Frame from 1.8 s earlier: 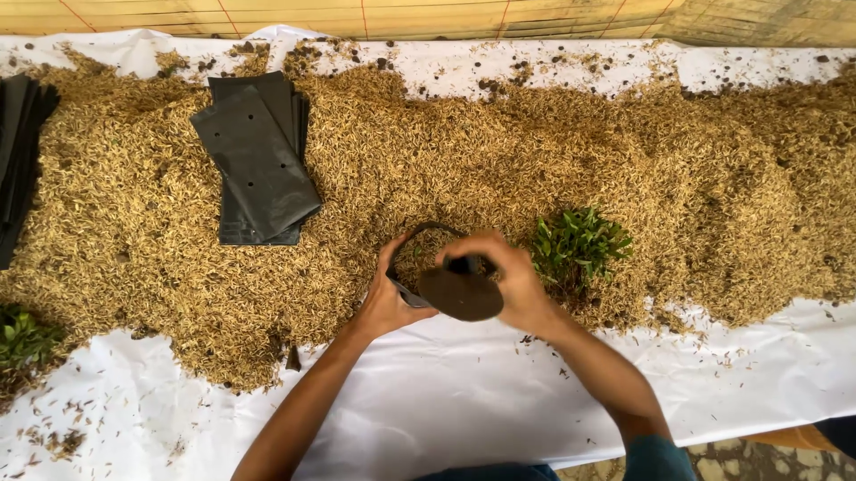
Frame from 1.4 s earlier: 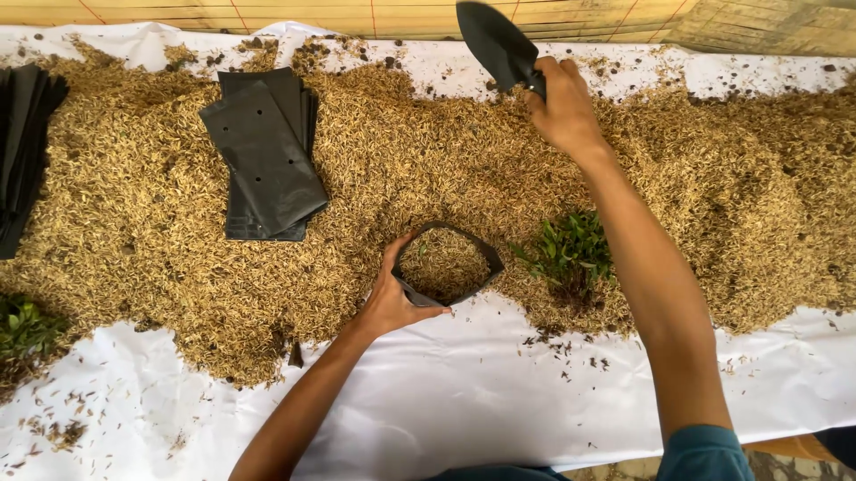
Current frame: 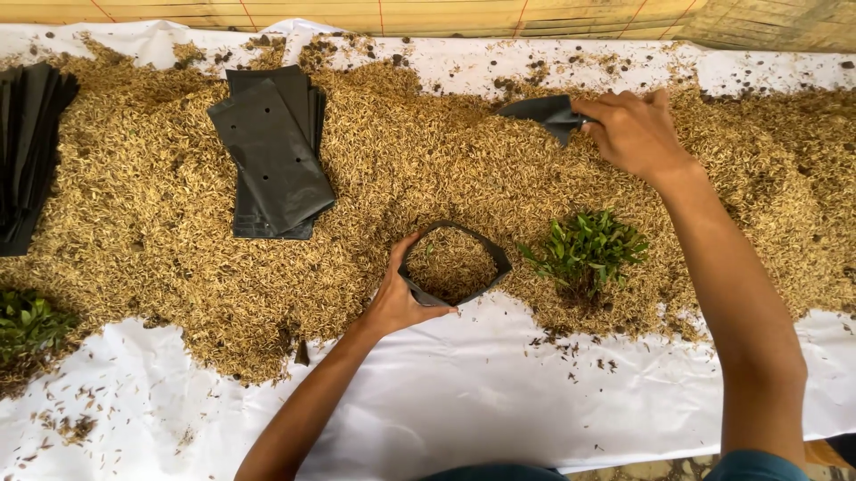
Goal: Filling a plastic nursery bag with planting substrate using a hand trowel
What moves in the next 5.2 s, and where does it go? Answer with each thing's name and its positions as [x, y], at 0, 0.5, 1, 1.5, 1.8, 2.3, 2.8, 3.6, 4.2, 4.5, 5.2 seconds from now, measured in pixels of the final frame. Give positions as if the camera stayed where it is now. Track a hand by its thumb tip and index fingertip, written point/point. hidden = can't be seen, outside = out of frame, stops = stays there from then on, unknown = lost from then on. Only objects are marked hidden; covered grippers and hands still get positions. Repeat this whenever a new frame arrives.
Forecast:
black hand trowel: [551, 114] [545, 93] [525, 147] [490, 224] [497, 231] [543, 234] [497, 262] [531, 262] [504, 271] [500, 281] [507, 283]
right hand: [594, 127]/[573, 106] [580, 110]/[573, 94] [564, 156]/[554, 141] [510, 238]/[510, 219] [536, 228]/[521, 221] [506, 241]/[498, 227] [488, 254]/[479, 251] [519, 256]/[512, 263] [498, 271]/[492, 267] [488, 281]/[485, 266] [501, 280]/[488, 283]

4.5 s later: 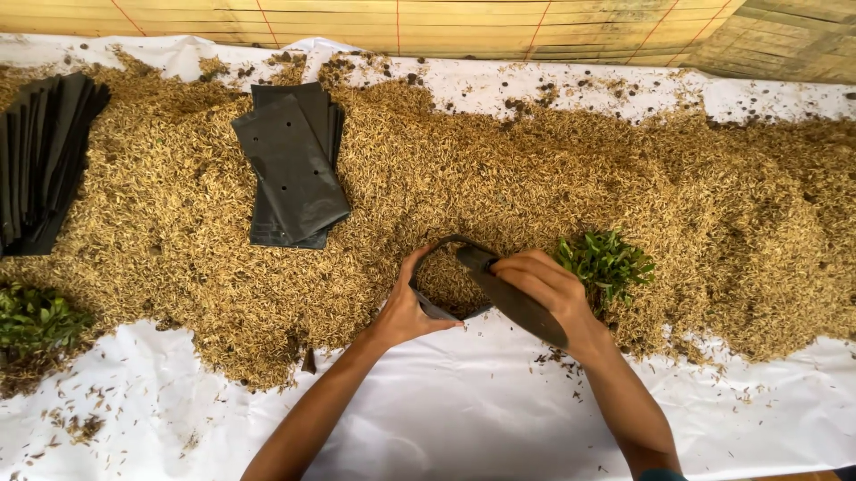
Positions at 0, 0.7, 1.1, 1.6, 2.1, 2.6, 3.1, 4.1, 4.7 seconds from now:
black hand trowel: [510, 297] [516, 299] [499, 294] [495, 306] [526, 311] [543, 292] [536, 287] [507, 305] [494, 315]
right hand: [498, 296]/[495, 281] [511, 295]/[498, 298] [497, 295]/[480, 293] [490, 302]/[470, 299] [516, 308]/[499, 306] [535, 291]/[525, 292] [530, 287]/[518, 284] [492, 300]/[484, 280] [490, 308]/[468, 292]

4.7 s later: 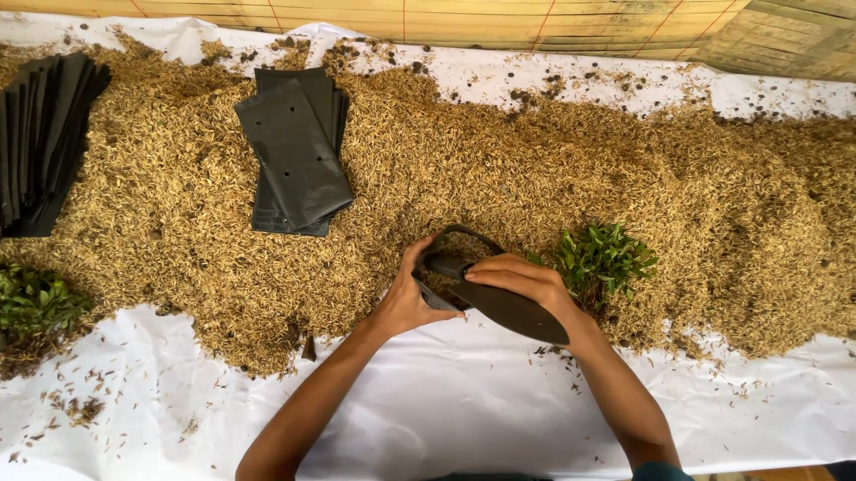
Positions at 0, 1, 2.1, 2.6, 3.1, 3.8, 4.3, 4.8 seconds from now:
black hand trowel: [498, 302] [516, 286] [531, 285] [533, 280] [526, 318] [544, 344] [539, 318] [531, 309]
right hand: [495, 295]/[472, 279] [523, 295]/[497, 269] [526, 280]/[510, 283] [524, 275]/[514, 281] [511, 315]/[504, 304] [531, 326]/[512, 318] [535, 307]/[516, 295] [518, 300]/[509, 286]

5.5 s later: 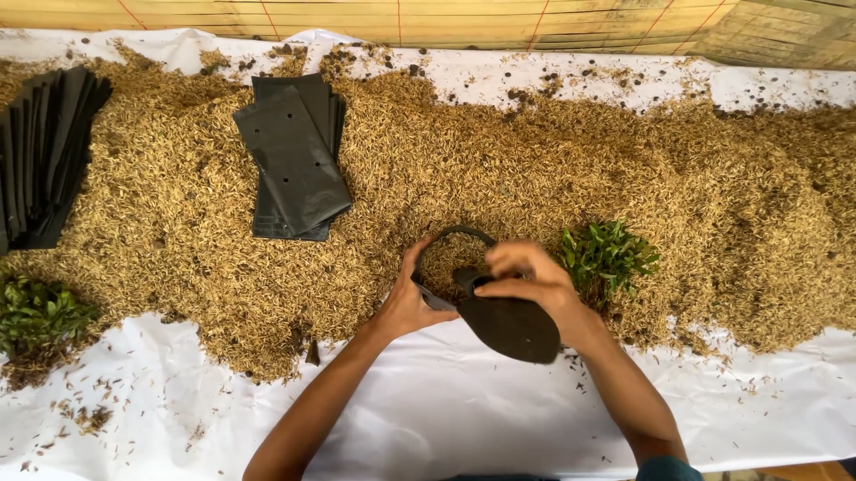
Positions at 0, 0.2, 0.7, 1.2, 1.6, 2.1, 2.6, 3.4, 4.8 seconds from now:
black hand trowel: [506, 321] [484, 281] [508, 82] [537, 95] [506, 109] [513, 110] [550, 123] [545, 128] [596, 283]
right hand: [486, 303]/[483, 290] [470, 279]/[463, 271] [539, 142]/[548, 101] [572, 123]/[572, 97] [540, 125]/[535, 118] [549, 129]/[535, 112] [585, 136]/[579, 124] [582, 146]/[571, 130] [554, 279]/[562, 275]

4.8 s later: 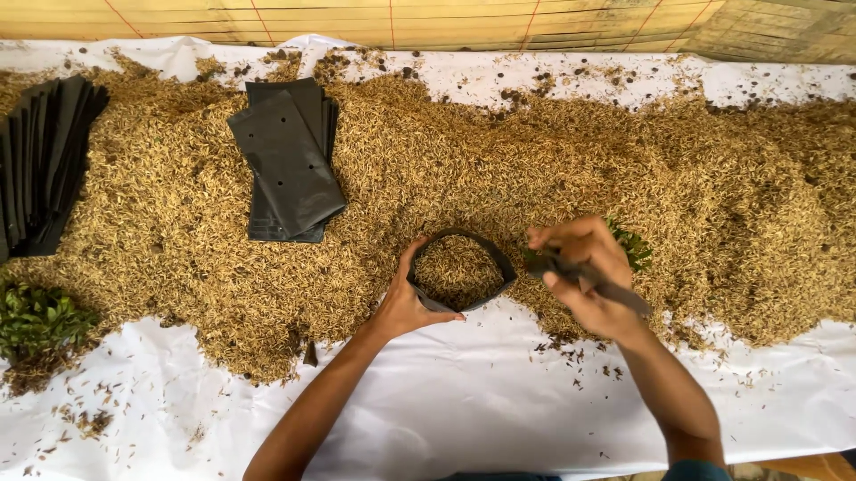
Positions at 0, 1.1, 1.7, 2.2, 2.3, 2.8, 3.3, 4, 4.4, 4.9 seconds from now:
black hand trowel: [586, 278] [530, 316] [534, 304] [519, 313] [511, 313] [487, 331] [493, 336] [513, 337] [518, 337] [539, 324]
right hand: [545, 275]/[552, 271] [508, 308]/[514, 303] [513, 293]/[521, 291] [501, 294]/[501, 287] [494, 295]/[494, 291] [475, 309]/[470, 298] [482, 315]/[467, 298] [495, 316]/[481, 302] [499, 311]/[485, 303] [519, 310]/[508, 295]

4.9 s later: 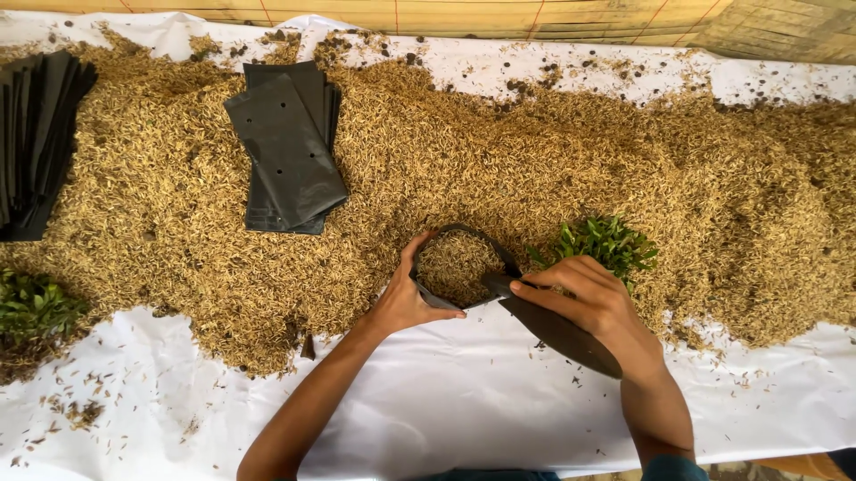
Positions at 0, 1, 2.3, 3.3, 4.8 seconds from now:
black hand trowel: [548, 326] [524, 304] [493, 336] [519, 317] [458, 78]
right hand: [529, 312]/[517, 295] [516, 284]/[499, 262] [485, 312]/[465, 291] [495, 301]/[488, 294] [508, 100]/[495, 72]

